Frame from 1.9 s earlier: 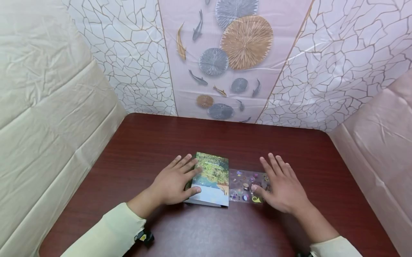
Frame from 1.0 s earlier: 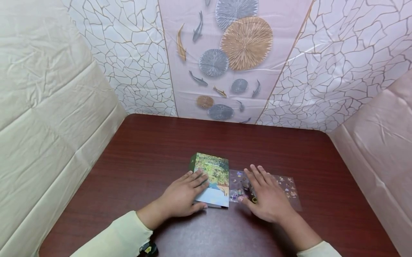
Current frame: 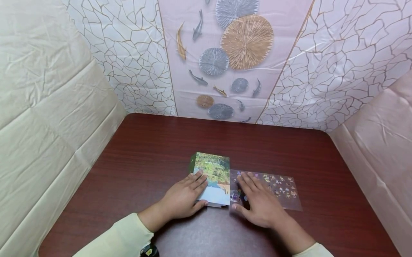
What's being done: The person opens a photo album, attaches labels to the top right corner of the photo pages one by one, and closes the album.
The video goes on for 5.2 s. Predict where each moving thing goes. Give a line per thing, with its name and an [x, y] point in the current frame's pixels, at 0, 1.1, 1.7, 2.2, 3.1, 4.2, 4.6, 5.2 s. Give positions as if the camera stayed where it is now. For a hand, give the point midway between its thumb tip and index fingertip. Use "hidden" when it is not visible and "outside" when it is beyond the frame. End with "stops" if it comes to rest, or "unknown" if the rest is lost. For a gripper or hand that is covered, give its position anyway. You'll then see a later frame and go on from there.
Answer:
small photo album with green cover: [210, 179] [211, 178] [211, 177] [208, 176] [207, 179] [196, 177] stops
left hand: [211, 190] [214, 195] [213, 196] [210, 189] [198, 182] [173, 179] [170, 180] [171, 184]
right hand: [239, 189] [229, 202] [228, 205] stops

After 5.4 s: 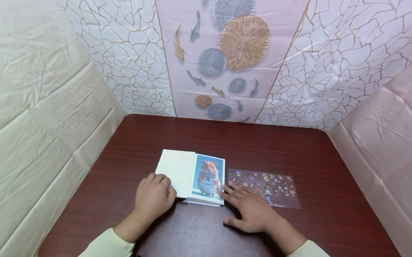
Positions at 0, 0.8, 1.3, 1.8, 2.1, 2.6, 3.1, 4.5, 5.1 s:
left hand: [172, 185] [175, 188] [175, 188] [176, 185] [180, 184] [196, 188] [217, 198] [232, 197] [232, 193]
right hand: [225, 203] [224, 204] [224, 203] [224, 202] [224, 202] [233, 189] [240, 182] [240, 188] [241, 187]

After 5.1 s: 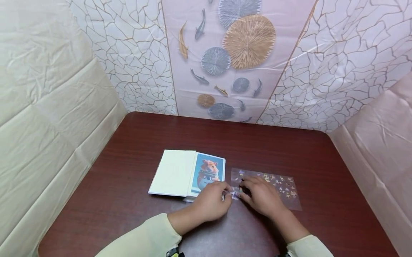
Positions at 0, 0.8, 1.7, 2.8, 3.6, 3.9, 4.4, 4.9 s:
left hand: [234, 193] [242, 197] [243, 194] [247, 189] [242, 185] stops
right hand: [243, 187] [259, 182] [255, 185] [253, 186] [250, 183] [250, 182] [246, 183] [243, 184]

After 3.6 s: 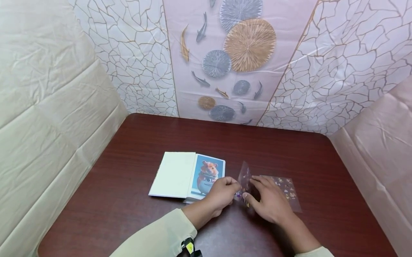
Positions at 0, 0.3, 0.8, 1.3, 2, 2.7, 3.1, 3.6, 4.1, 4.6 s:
clear sticker sheet: [246, 184] [243, 186] [240, 187] [239, 188] [239, 193] [239, 195] [240, 196] [241, 197] [241, 196] [241, 192]

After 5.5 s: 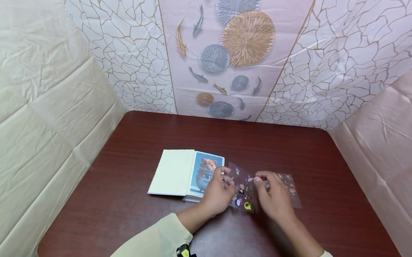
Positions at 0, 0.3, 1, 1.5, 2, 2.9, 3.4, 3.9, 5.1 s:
clear sticker sheet: [242, 187] [244, 187] [242, 186] [242, 183] [242, 184] [234, 191] stops
small sticker: [251, 179] [251, 179] [254, 179] [254, 181] [252, 182] [249, 187] [246, 177] [232, 165] [221, 159]
left hand: [237, 179] [236, 179] [234, 178] [234, 178] [229, 178] [222, 188] [217, 198] [218, 201] [219, 201]
right hand: [260, 175] [261, 176] [259, 179] [259, 180] [260, 183] [259, 185] [254, 173] [240, 161] [226, 158]

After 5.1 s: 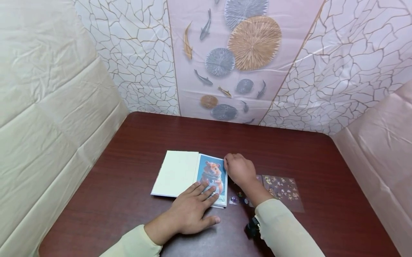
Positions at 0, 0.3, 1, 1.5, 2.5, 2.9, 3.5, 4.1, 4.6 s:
right hand: [230, 160] [229, 161] [229, 165] [226, 165] [228, 175] [228, 189] [227, 201] stops

